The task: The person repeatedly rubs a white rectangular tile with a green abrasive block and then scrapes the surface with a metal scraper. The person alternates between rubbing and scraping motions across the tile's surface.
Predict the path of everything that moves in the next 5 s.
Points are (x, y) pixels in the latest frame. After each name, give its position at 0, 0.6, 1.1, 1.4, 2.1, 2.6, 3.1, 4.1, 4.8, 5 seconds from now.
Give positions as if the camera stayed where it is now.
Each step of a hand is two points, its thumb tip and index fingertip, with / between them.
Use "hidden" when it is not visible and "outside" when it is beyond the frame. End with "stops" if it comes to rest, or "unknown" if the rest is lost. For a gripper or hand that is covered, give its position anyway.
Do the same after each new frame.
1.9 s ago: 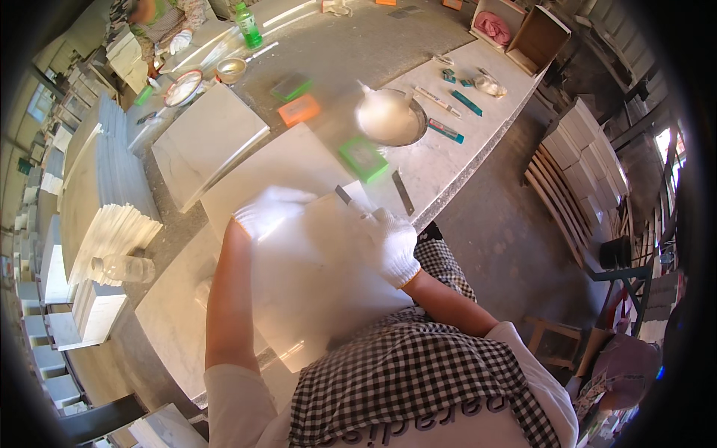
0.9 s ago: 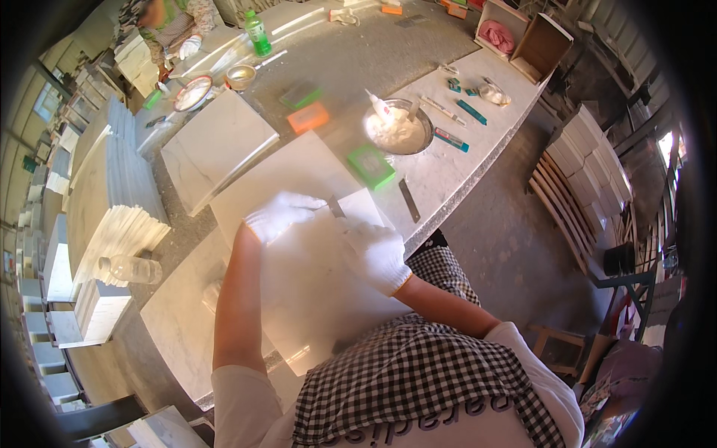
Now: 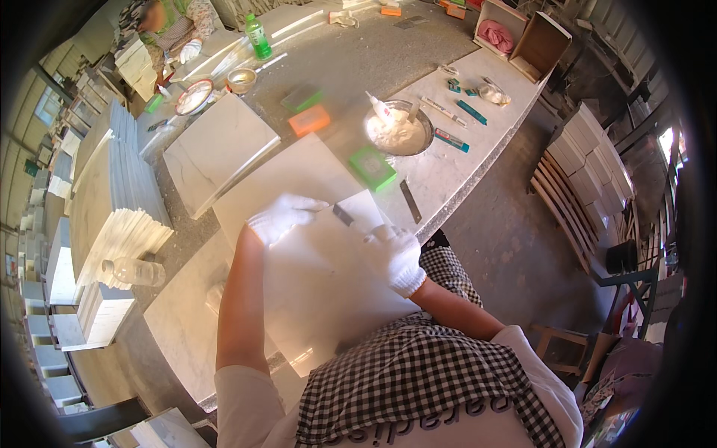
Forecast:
metal scraper blade: (347, 220) (343, 220) (337, 222) (336, 221) (338, 220) (355, 222) (347, 215) (414, 146) hidden hidden
right hand: (363, 239)/(370, 237) (361, 248)/(358, 239) (354, 241)/(354, 232) (350, 242)/(347, 228) (355, 244)/(348, 233) (373, 245)/(366, 227) (366, 242)/(359, 230) (414, 143)/(419, 142) (387, 126)/(378, 98) (377, 124)/(376, 100)

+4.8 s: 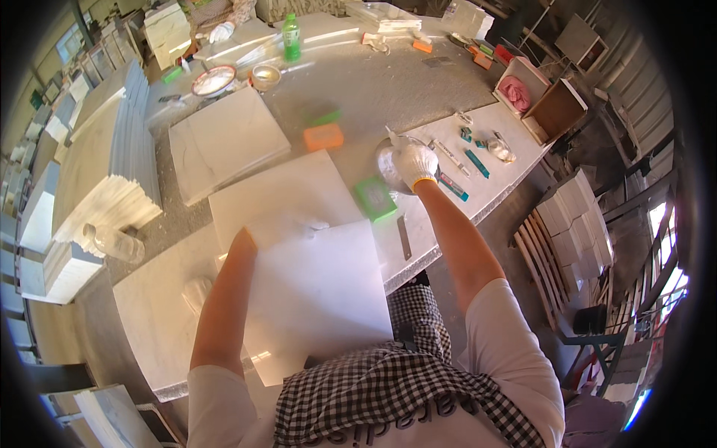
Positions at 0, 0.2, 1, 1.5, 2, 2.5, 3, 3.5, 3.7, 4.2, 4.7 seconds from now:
small white glue bottle: (395, 141) (391, 141) (347, 235) (342, 234) (339, 235) (339, 234) (338, 234) (337, 233) (337, 234) (337, 234) (346, 235)
right hand: (396, 159)/(393, 130) (388, 156)/(392, 132) (368, 240)/(367, 232) (361, 242)/(364, 234) (361, 242)/(364, 234) (360, 241)/(362, 233) (359, 241)/(363, 232) (359, 241)/(364, 234) (360, 241)/(363, 235) (359, 241)/(362, 234) (367, 240)/(370, 234)

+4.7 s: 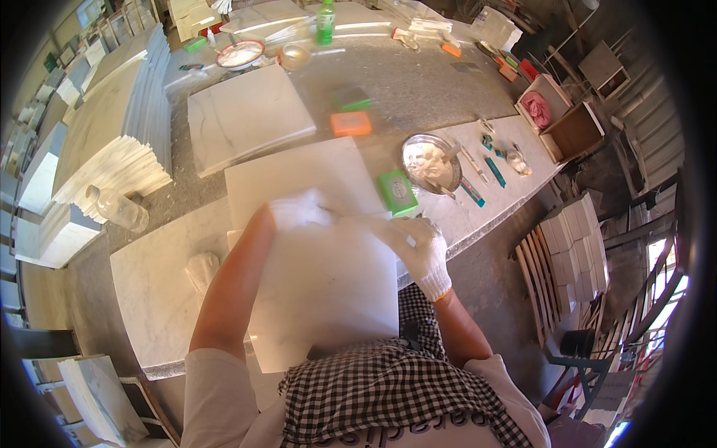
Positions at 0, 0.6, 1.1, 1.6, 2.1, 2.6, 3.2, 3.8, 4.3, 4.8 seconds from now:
small white glue bottle: (374, 225) (388, 273) (388, 230) (383, 221) (380, 221) (382, 222) (389, 222) (395, 223) (399, 221) (405, 221)
left hand: (319, 222)/(333, 217) (331, 221)/(324, 207) (323, 211)/(307, 223) (320, 204)/(308, 206) stops
right hand: (388, 233)/(390, 227) (388, 272)/(387, 262) (395, 241)/(399, 229) (381, 224)/(386, 214) (378, 222)/(384, 214) (382, 222)/(386, 216) (388, 224)/(388, 219) (393, 224)/(394, 220) (395, 222)/(394, 216) (408, 219)/(400, 212)

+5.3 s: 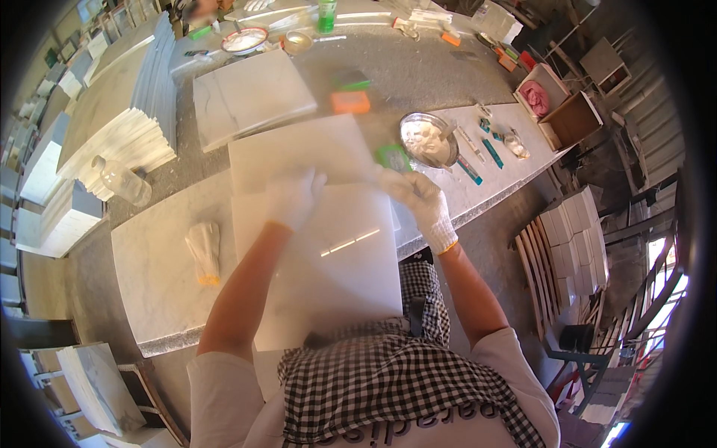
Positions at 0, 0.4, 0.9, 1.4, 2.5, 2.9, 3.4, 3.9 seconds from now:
metal scraper blade: (444, 168) (442, 166) (440, 164) (438, 163) (433, 162) (433, 162) (405, 172) (368, 190)
small white glue bottle: (394, 183) (423, 135) (414, 125) stops
left hand: (321, 179)/(308, 182) (318, 182)/(307, 189) (318, 185)/(310, 191) stops
right hand: (394, 186)/(389, 182) (420, 138)/(426, 134) (420, 132)/(423, 126) (441, 157)/(447, 158) (439, 160)/(439, 167) (442, 160)/(442, 169) (421, 172)/(414, 174) (385, 191)/(382, 192)

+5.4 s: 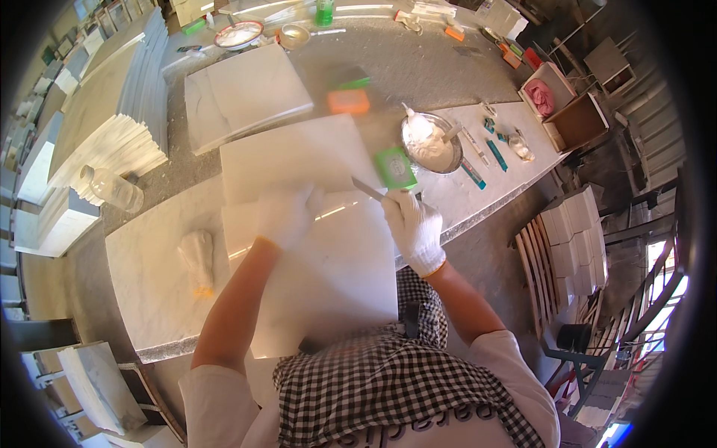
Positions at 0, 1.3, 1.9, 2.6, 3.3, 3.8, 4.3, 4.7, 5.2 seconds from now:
metal scraper blade: (370, 190) hidden hidden (448, 177) stops
small white glue bottle: (416, 121) (417, 123) (388, 179) (377, 195) (375, 196) (376, 195) (377, 196) (400, 156) (416, 124)
right hand: (387, 203)/(387, 199) (416, 135)/(419, 118) (389, 182)/(385, 173) (378, 198)/(377, 194) (377, 198)/(379, 193) (377, 197)/(378, 193) (376, 197)/(378, 193) (400, 155)/(397, 153) (418, 125)/(422, 127)

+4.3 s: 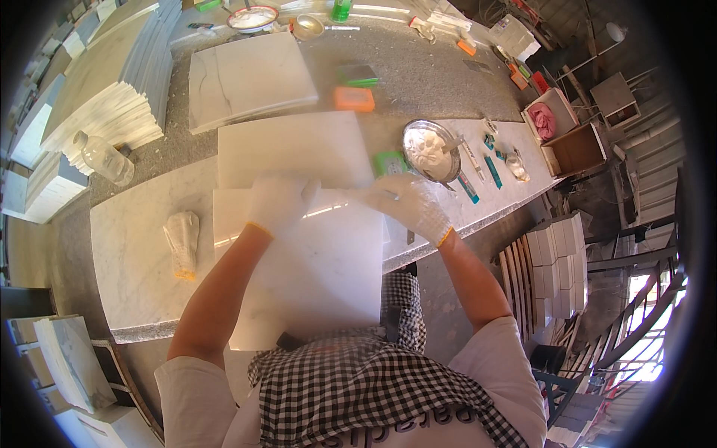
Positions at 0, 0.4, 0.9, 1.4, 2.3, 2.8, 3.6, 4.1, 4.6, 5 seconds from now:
white square marble tile: (300, 263) (300, 264) (300, 265) (303, 263) (298, 262) (297, 253) (300, 262) (285, 266) (271, 279) (288, 259)
small white glue bottle: (373, 197) (400, 160) (418, 131) stops
green abrasive block: (390, 165) (390, 165) (390, 165) (390, 165) (390, 165) (390, 165) (390, 165) (412, 179) (272, 296) (155, 283)
left hand: (313, 184)/(297, 194) (312, 184)/(298, 194) (314, 184)/(301, 193) (314, 187)/(301, 192) (291, 166)/(277, 157) (161, 200)/(154, 192) (292, 267)/(290, 252) (347, 306)/(344, 294) (276, 313)/(270, 263) (154, 281)/(146, 261)
right hand: (371, 199)/(373, 194) (400, 160)/(396, 157) (420, 132)/(423, 134) (430, 159)/(434, 145) (371, 280)/(369, 272) (372, 277)/(360, 275) (398, 199)/(414, 179) (414, 196)/(431, 175) (301, 302)/(276, 267) (248, 324)/(232, 315)

